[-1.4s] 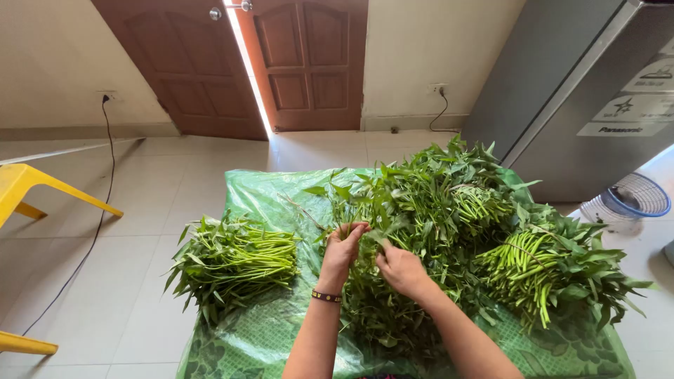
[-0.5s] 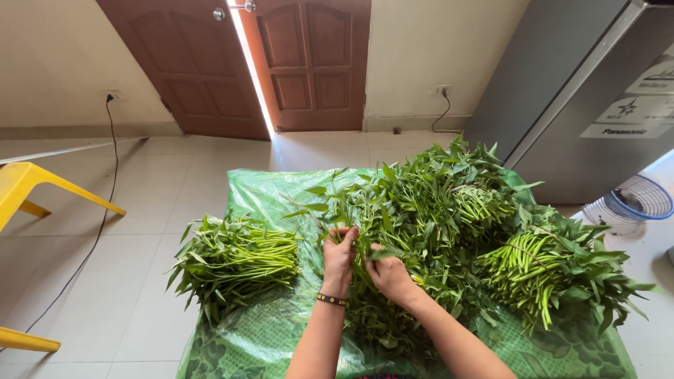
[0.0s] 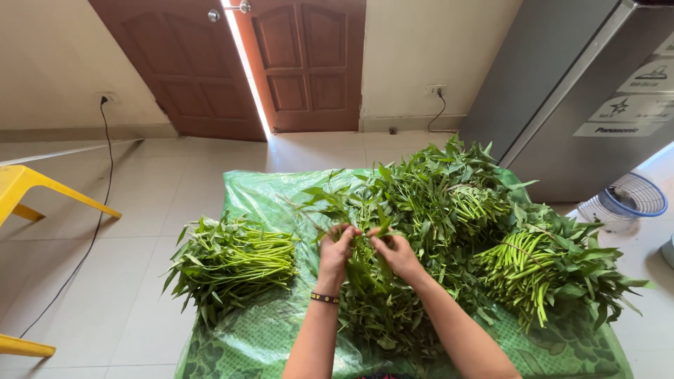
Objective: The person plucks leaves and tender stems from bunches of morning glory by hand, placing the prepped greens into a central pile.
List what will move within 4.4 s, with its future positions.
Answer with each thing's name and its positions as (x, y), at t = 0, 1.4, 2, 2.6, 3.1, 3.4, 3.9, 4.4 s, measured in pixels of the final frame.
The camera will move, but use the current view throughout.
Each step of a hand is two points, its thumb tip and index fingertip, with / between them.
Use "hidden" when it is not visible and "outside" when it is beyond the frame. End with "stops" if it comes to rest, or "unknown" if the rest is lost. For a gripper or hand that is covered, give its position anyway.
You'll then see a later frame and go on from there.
small bunch of morning glory stems: (341, 219) (344, 221) (316, 226) (313, 225) (312, 222) (327, 225) (310, 227) (299, 229)
left hand: (350, 229)/(350, 226) (354, 233)/(351, 234) (327, 223)/(324, 228) (321, 222)/(319, 227) (323, 220)/(320, 225) (334, 227)/(333, 224) (310, 226)/(321, 224) (299, 228)/(308, 230)
right hand: (374, 241)/(369, 237) (359, 247)/(361, 239) (385, 252)/(377, 248) (375, 269)/(383, 277) (400, 278)/(398, 258) (373, 275)/(371, 275) (391, 234)/(385, 245) (339, 240)/(347, 237)

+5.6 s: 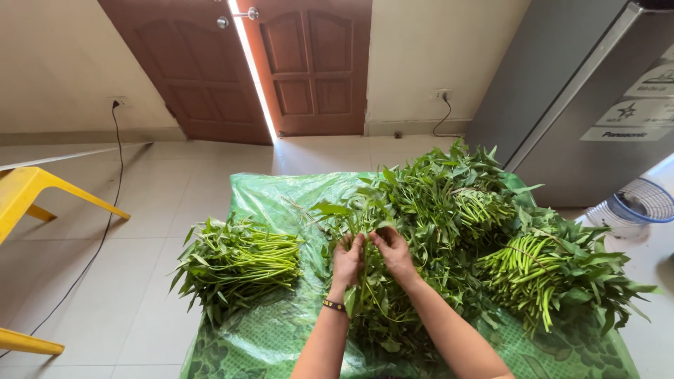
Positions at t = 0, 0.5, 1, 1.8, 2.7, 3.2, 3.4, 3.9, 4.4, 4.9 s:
small bunch of morning glory stems: (351, 226) (330, 225) (339, 226) (316, 224) (318, 232) (328, 237) (318, 246) (321, 230) (364, 248) (351, 249)
left hand: (360, 235)/(361, 240) (345, 228)/(342, 235) (348, 228)/(352, 231) (321, 227)/(327, 217) (329, 230)/(327, 216) (345, 252)/(334, 247) (327, 241)/(338, 242) (334, 236)/(336, 241) (377, 267)/(376, 267) (364, 266)/(365, 266)
right hand: (372, 235)/(372, 234) (384, 284)/(372, 270) (382, 252)/(381, 254) (354, 262)/(355, 263) (351, 266)/(352, 246) (352, 268)/(354, 263) (344, 284)/(350, 279) (385, 297)/(388, 290) (391, 296)/(390, 291) (379, 262)/(378, 258)

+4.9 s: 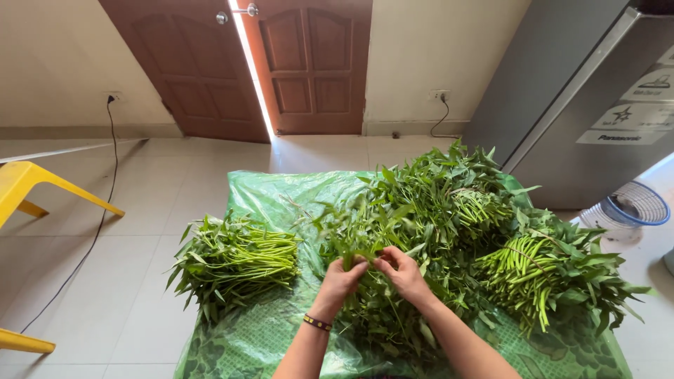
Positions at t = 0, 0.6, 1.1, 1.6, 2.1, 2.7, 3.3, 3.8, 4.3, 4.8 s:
small bunch of morning glory stems: (351, 247) (342, 247) (336, 244) (323, 236) (302, 242) (314, 237) (325, 233) (307, 234) (315, 235) (345, 238)
left hand: (363, 264)/(364, 264) (359, 262)/(358, 261) (351, 247)/(349, 248) (333, 236)/(336, 244) (305, 236)/(312, 242) (332, 239)/(333, 240) (342, 235)/(339, 238) (317, 234)/(324, 239) (326, 235)/(328, 244) (361, 245)/(363, 243)
right hand: (378, 260)/(378, 257) (394, 265)/(394, 244) (371, 269)/(375, 266) (358, 279)/(366, 284) (347, 239)/(352, 239) (362, 251)/(364, 245) (379, 280)/(380, 255) (371, 287)/(375, 283) (386, 244)/(391, 240) (373, 288)/(378, 279)

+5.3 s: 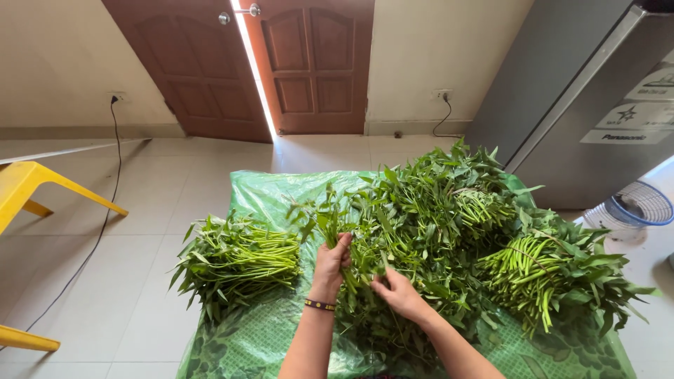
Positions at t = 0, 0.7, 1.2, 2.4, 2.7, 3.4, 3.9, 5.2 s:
small bunch of morning glory stems: (330, 232) (314, 231) (332, 236) (345, 232) (342, 232) (330, 230) (320, 229) (326, 233)
left hand: (347, 236)/(346, 237) (324, 228)/(333, 238) (346, 237)/(345, 240) (359, 241)/(362, 239) (359, 236)/(358, 242) (348, 230)/(346, 235) (334, 227)/(333, 231) (336, 235)/(341, 236)
right hand: (371, 282)/(374, 278) (392, 252)/(395, 254) (388, 263)/(389, 259) (367, 250)/(369, 244) (368, 244)/(370, 242) (371, 265)/(371, 250) (385, 270)/(386, 274) (393, 245)/(401, 238)

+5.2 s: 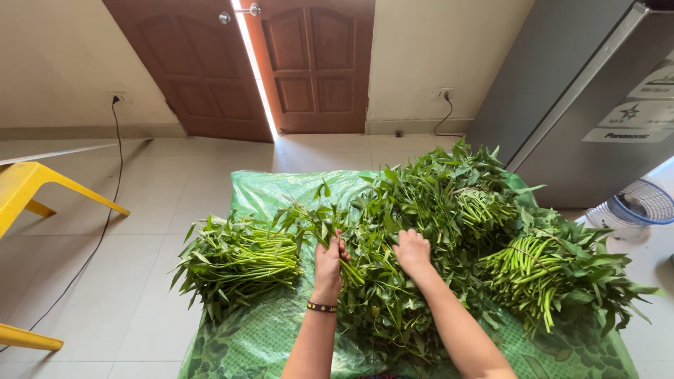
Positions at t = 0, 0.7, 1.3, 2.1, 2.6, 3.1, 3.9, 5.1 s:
small bunch of morning glory stems: (324, 233) (348, 237) (345, 233) (334, 227) (309, 224) (306, 225) (315, 231) (319, 229)
left hand: (335, 234)/(340, 235) (361, 238)/(365, 244) (353, 238)/(355, 239) (351, 235)/(347, 230) (324, 223)/(321, 224) (320, 224)/(319, 227) (327, 229)/(330, 235) (334, 232)/(335, 232)
right hand: (393, 244)/(400, 237) (394, 278)/(395, 273) (365, 253)/(365, 246) (370, 275)/(374, 240) (378, 276)/(382, 277) (391, 295)/(394, 267) (391, 240)/(398, 236) (380, 281)/(388, 287)

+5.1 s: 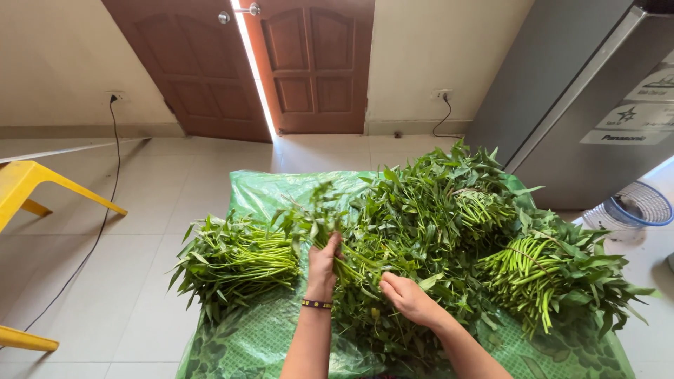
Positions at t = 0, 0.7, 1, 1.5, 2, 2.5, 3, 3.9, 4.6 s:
small bunch of morning glory stems: (321, 232) (317, 227) (334, 231) (303, 233) (323, 231) (343, 228) (327, 229) (324, 231) (329, 229)
left hand: (336, 234)/(337, 234) (336, 230)/(336, 232) (352, 233)/(351, 235) (313, 228)/(323, 224) (341, 231)/(343, 233) (363, 234)/(363, 238) (344, 234)/(344, 231) (342, 233)/(341, 232) (347, 235)/(348, 235)
right hand: (382, 284)/(390, 290) (380, 279)/(383, 273) (368, 267)/(368, 262) (401, 239)/(406, 238) (407, 244)/(413, 238) (382, 264)/(384, 252) (381, 274)/(382, 269) (378, 274)/(383, 277) (385, 280)/(387, 280)

